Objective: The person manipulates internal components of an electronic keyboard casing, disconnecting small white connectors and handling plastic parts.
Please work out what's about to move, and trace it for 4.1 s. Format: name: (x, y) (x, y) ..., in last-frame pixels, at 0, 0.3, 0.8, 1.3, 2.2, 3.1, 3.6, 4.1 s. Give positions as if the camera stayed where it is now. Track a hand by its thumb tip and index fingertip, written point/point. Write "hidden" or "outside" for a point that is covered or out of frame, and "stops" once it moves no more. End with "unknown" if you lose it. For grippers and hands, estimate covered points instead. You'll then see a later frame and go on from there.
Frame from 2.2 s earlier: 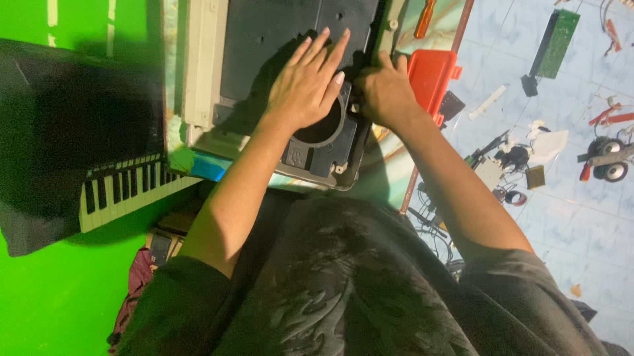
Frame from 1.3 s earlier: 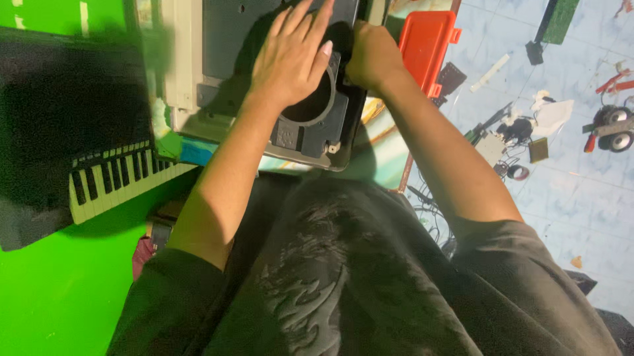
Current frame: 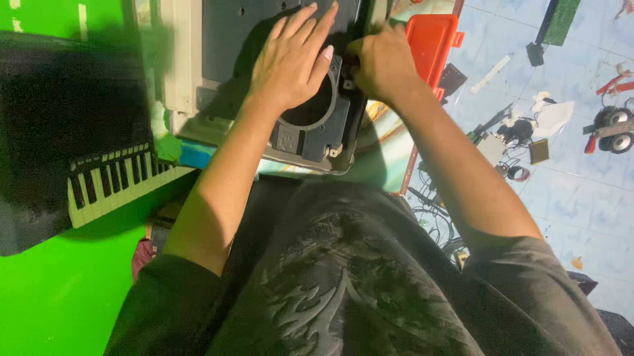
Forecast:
small crumpled white tissue: (350, 40) (349, 52) (346, 72) (346, 76) (345, 79) (344, 87) (347, 83) (350, 80)
left hand: (330, 49)/(332, 1) (329, 50)/(333, 4) (328, 49)/(333, 4) (329, 48)/(335, 6) (329, 51)/(334, 13) (330, 51)/(331, 24) unknown
right hand: (358, 70)/(350, 56) (355, 67)/(351, 55) (350, 67)/(355, 63) (350, 80)/(351, 75) (348, 82)/(349, 76) (352, 95)/(351, 88) (357, 92)/(344, 85) (363, 77)/(368, 70)

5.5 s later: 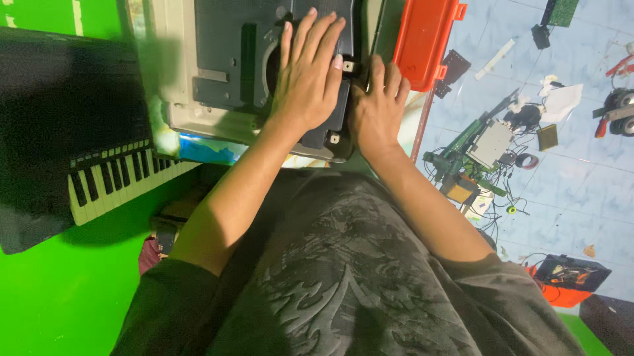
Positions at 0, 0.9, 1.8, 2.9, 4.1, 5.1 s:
left hand: (336, 61)/(338, 21) (346, 70)/(337, 21) unknown
right hand: (358, 96)/(354, 84) (359, 86)/(358, 82) (342, 132)/(352, 121) (356, 84)/(358, 78) (355, 109)/(357, 99) (357, 90)/(361, 90)

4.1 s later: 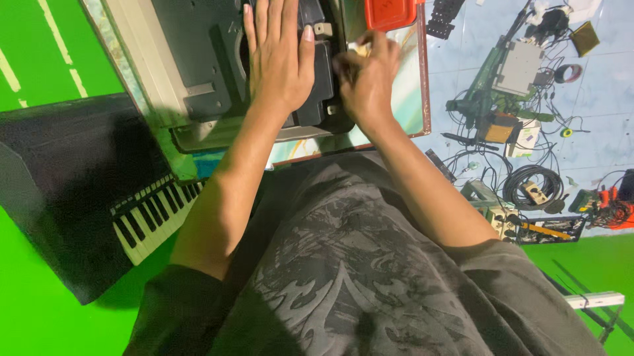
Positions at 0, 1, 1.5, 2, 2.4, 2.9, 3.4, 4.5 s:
small crumpled white tissue: hidden hidden hidden hidden hidden hidden (330, 60) (349, 101)
left hand: (306, 33)/outside (305, 52)/(297, 16) (306, 66)/(305, 42) (303, 68)/(304, 40) (304, 69)/(304, 41) (303, 69)/(305, 42) (290, 67)/(302, 38) (305, 74)/(294, 58)
right hand: (339, 71)/(337, 60) (336, 52)/(341, 51) (339, 76)/(333, 65) (336, 77)/(338, 73) (343, 88)/(335, 78) (343, 97)/(340, 85) (337, 72)/(330, 59) (348, 108)/(348, 98)

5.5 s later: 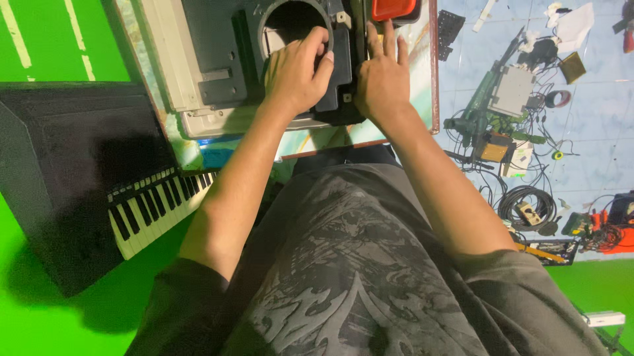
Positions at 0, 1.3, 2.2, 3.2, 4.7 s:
right hand: (361, 85)/(366, 74) (343, 92)/(350, 91) (345, 100)/(348, 92) (344, 103)/(343, 91) (346, 86)/(350, 87)

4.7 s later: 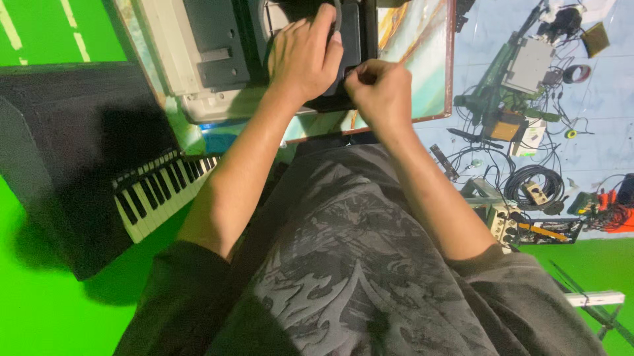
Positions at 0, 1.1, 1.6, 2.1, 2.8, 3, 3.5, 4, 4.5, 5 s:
small crumpled white tissue: hidden (350, 85) (348, 80) (341, 83) (350, 80) (351, 87) (352, 105) (352, 96) (352, 88) (353, 97)
left hand: (338, 42)/(330, 26) (336, 45)/(329, 26) (335, 46)/(330, 35) (334, 45)/(329, 36) (337, 41)/(333, 34) (338, 41)/(333, 33) (337, 46)/(329, 42) (338, 45)/(335, 40) stops
right hand: (355, 79)/(359, 79) (355, 76)/(357, 80) (350, 94)/(350, 79) (351, 99)/(347, 83) (356, 90)/(351, 76) (358, 91)/(351, 81) (364, 116)/(363, 102) (352, 108)/(353, 108) (353, 107)/(352, 97) (352, 111)/(352, 105)

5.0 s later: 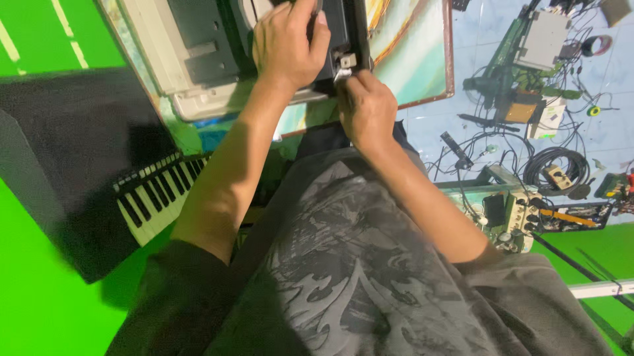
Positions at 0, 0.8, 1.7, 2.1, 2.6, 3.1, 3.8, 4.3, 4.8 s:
small crumpled white tissue: (343, 74) hidden (335, 73) (323, 73) (326, 92) (321, 103) (314, 109) (309, 113) (342, 91)
left hand: (322, 15)/(314, 10) (323, 17)/(316, 11) (337, 85)/(335, 64) (323, 81)/(317, 71) (336, 101)/(323, 91) (328, 103)/(319, 96) (355, 28)/(352, 26) (309, 106)/(303, 103) (347, 85)/(342, 85)
right hand: (343, 90)/(342, 83) (343, 89)/(341, 77) (343, 70)/(347, 66) (336, 91)/(329, 69) (344, 97)/(337, 85) (351, 56)/(338, 39) outside outside (327, 9)/outside

